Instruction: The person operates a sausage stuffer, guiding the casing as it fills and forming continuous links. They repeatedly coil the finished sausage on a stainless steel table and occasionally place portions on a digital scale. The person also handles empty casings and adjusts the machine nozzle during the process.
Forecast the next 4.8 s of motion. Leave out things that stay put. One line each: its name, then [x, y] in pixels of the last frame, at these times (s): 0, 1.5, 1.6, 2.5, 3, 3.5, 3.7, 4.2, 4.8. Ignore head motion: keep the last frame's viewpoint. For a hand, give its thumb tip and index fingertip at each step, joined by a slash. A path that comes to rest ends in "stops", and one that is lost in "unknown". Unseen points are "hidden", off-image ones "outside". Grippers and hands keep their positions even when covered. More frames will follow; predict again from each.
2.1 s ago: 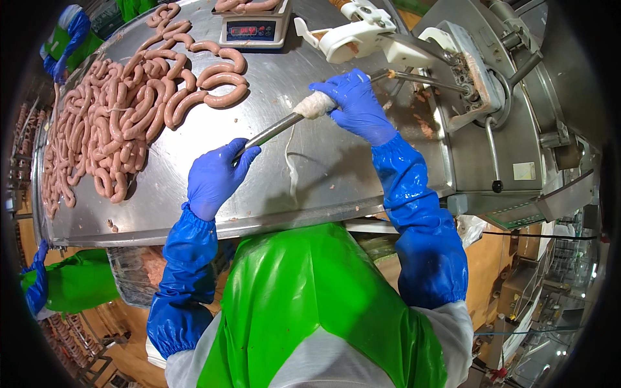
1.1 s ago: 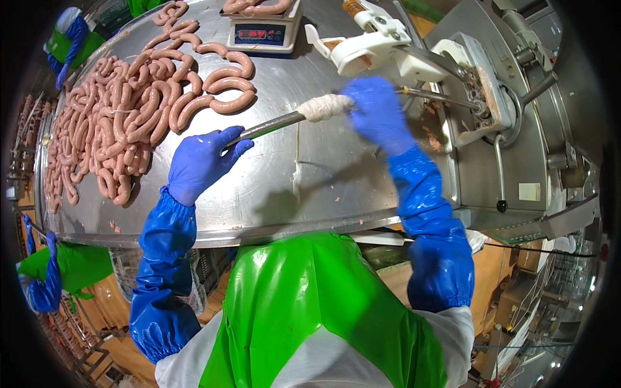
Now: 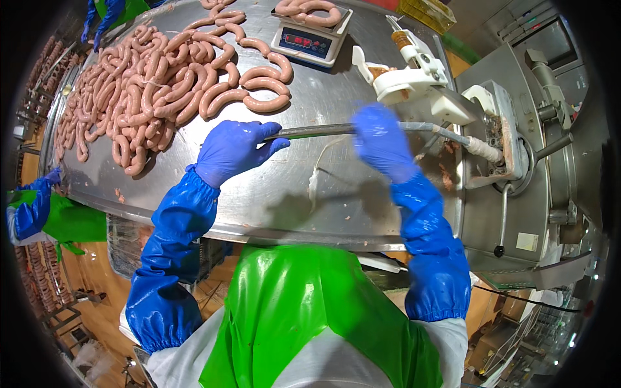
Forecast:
steel casing tube: [310, 131] hidden hidden [483, 189] stops
bunched white sausage casing: [446, 134] [486, 157] [483, 155] [463, 140] [477, 150] stops
white plastic linker attachment: [403, 82] [403, 82] [403, 82] [435, 111] [436, 108] [443, 113] stops
chain of pink sausage links: hidden hidden hidden hidden [417, 124] [419, 131] [390, 151] [390, 148] [384, 155]
left hand: [284, 145]/[277, 133] [308, 104]/[307, 119] [302, 106]/[302, 119] [419, 127]/[420, 113] [420, 131]/[421, 115] [426, 138]/[426, 123] [425, 139]/[427, 123] [412, 112]/[405, 102] [421, 130]/[421, 116]
right hand: [369, 134]/[367, 127] [374, 186]/[379, 180] [376, 188]/[381, 183] [473, 147]/[470, 139] [437, 133]/[431, 121] [438, 139]/[440, 128] [425, 140]/[438, 128] [444, 136]/[435, 124] [442, 137]/[436, 125]

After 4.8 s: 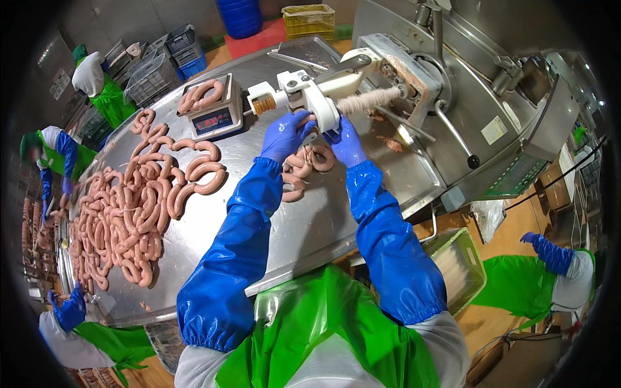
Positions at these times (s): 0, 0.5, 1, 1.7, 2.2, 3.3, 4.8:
chain of pink sausage links: [303, 165] [303, 172] [302, 175] [301, 176] [299, 178] [257, 178] [298, 184]
small scrap of sausage meat: [376, 117] [376, 117] [376, 117] [376, 117] [376, 117] [235, 270] hidden
left hand: [315, 126]/[310, 115] [316, 129]/[309, 115] [316, 127]/[310, 115] [315, 127]/[309, 114] [316, 128]/[311, 115] [329, 125]/[327, 121] [317, 128]/[312, 115]
right hand: [345, 116]/[336, 111] [371, 111]/[364, 111] [338, 117]/[327, 112] [340, 116]/[328, 113] [394, 102]/[386, 101] [250, 278]/[238, 271] [400, 98]/[393, 99]

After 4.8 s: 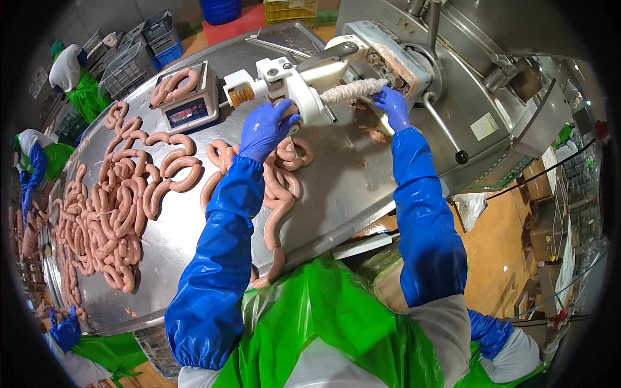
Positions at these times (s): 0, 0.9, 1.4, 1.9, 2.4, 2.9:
right hand: [385, 87]/[378, 88] [323, 104]/[311, 100] [361, 97]/[353, 96] [368, 97]/[360, 97] [380, 88]/[371, 88] [317, 108]/[306, 102]

